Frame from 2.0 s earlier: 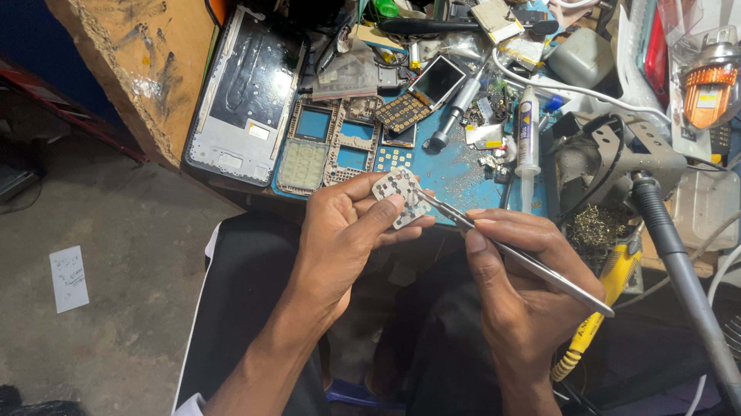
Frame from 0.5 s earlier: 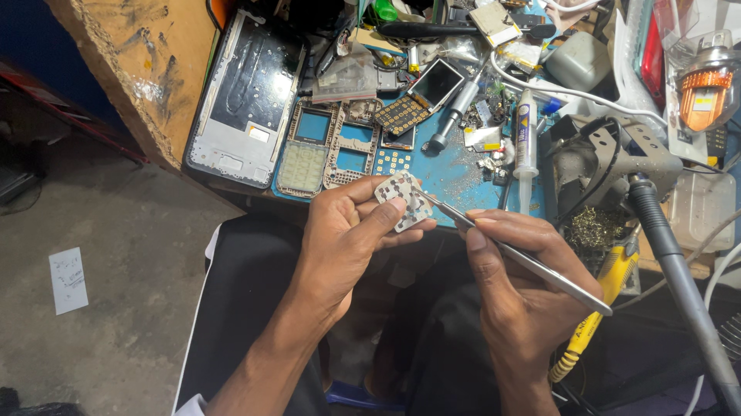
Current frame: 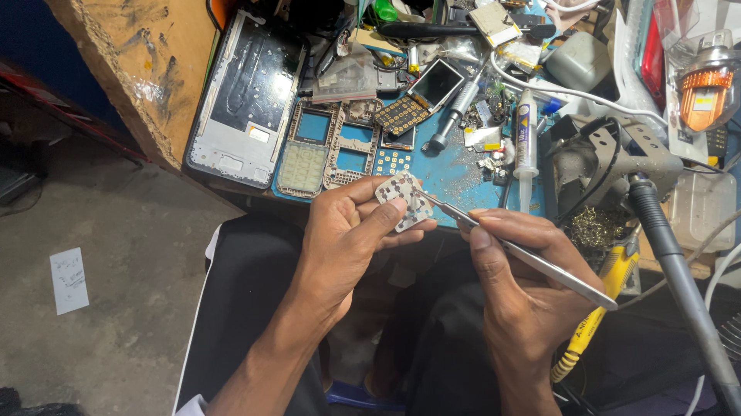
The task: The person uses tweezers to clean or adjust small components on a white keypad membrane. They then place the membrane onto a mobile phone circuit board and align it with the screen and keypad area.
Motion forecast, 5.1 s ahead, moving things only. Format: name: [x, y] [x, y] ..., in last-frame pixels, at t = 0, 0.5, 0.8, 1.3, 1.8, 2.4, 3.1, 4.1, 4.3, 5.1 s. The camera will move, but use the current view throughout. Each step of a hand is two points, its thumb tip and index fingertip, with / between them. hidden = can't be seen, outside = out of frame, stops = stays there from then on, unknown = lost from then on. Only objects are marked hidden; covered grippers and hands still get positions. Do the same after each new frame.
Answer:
white keypad membrane: [404, 201] [403, 200] [401, 199] [403, 200] [403, 200] [402, 200] [397, 199] [387, 191] stops
metal tweezers: [518, 251] [519, 250] [521, 250] [518, 249] [516, 251] [513, 249] [520, 247] [501, 254] stops
left hand: [405, 200]/[419, 187] [403, 199]/[419, 189] [402, 197]/[417, 187] [404, 200]/[418, 187] [403, 198]/[418, 190] [403, 198]/[418, 189] [398, 196]/[414, 183] [388, 188]/[395, 163] stops
right hand: [479, 231]/[491, 221] [481, 230]/[492, 220] [482, 230]/[493, 219] [482, 232]/[492, 221] [478, 233]/[489, 222] [476, 233]/[485, 221] [484, 229]/[496, 217] [461, 239]/[471, 229] stops

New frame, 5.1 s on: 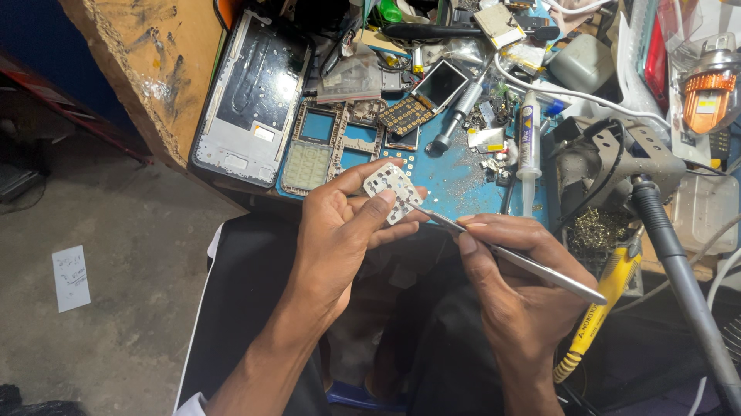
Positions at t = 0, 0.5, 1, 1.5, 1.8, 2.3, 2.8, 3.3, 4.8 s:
white keypad membrane: [393, 193] [393, 191] [394, 192] [393, 191] [393, 192] [393, 192] [395, 193] [393, 195] [401, 215]
metal tweezers: [507, 254] [508, 254] [506, 259] [498, 263] [498, 263] [502, 262] [506, 262] [541, 254] [518, 246]
left hand: [394, 190]/[400, 161] [394, 185]/[399, 159] [394, 190]/[400, 160] [393, 188]/[399, 159] [393, 188]/[398, 162] [396, 189]/[399, 160] [380, 189]/[402, 165] [379, 189]/[399, 169] [381, 186]/[410, 191]
right hand: [467, 235]/[476, 226] [467, 237]/[477, 231] [462, 241]/[473, 233] [457, 247]/[467, 237] [456, 245]/[465, 236] [459, 245]/[469, 235] [463, 244]/[472, 235] [502, 230]/[513, 227] [478, 230]/[488, 213]

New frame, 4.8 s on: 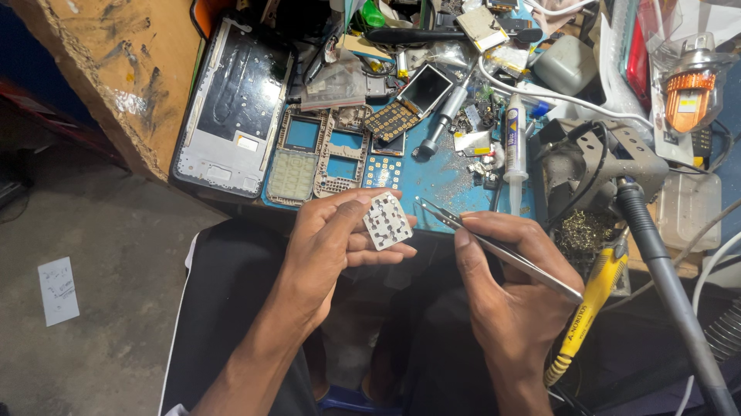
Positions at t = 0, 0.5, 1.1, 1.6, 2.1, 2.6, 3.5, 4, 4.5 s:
metal tweezers: [501, 251] [500, 252] [497, 252] [502, 252] [503, 273] [489, 277] stops
left hand: [364, 193]/[395, 197] [363, 192]/[394, 195] [362, 190]/[395, 194] [365, 191]/[395, 194] [364, 192]/[396, 185] [364, 193]/[393, 187] [357, 189]/[387, 182] stops
right hand: [462, 236]/[471, 218] [461, 233]/[468, 217] [460, 235]/[467, 221] [465, 234]/[473, 220] [460, 255]/[471, 243] [444, 253]/[458, 243] stops

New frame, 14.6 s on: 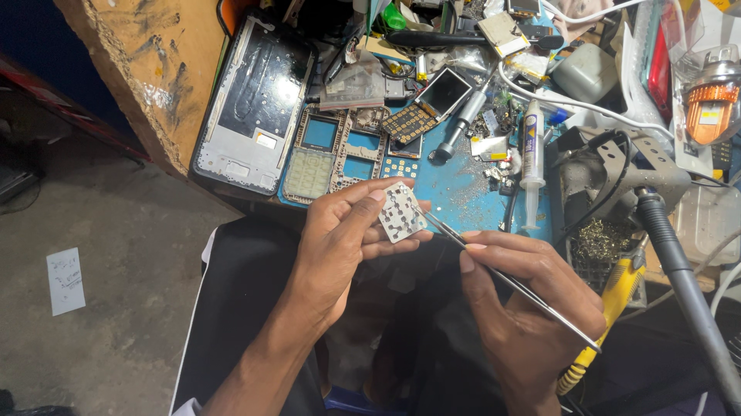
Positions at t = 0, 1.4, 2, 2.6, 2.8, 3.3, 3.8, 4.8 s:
metal tweezers: [507, 278] [513, 282] [511, 280] [509, 279] [507, 278] [526, 279] [537, 265] [527, 269]
right hand: [466, 254]/[480, 245] [467, 252]/[481, 246] [467, 254]/[481, 245] [464, 254]/[479, 245] [463, 253]/[478, 244] [480, 251]/[491, 245] [499, 242]/[510, 226] [488, 248]/[496, 234]

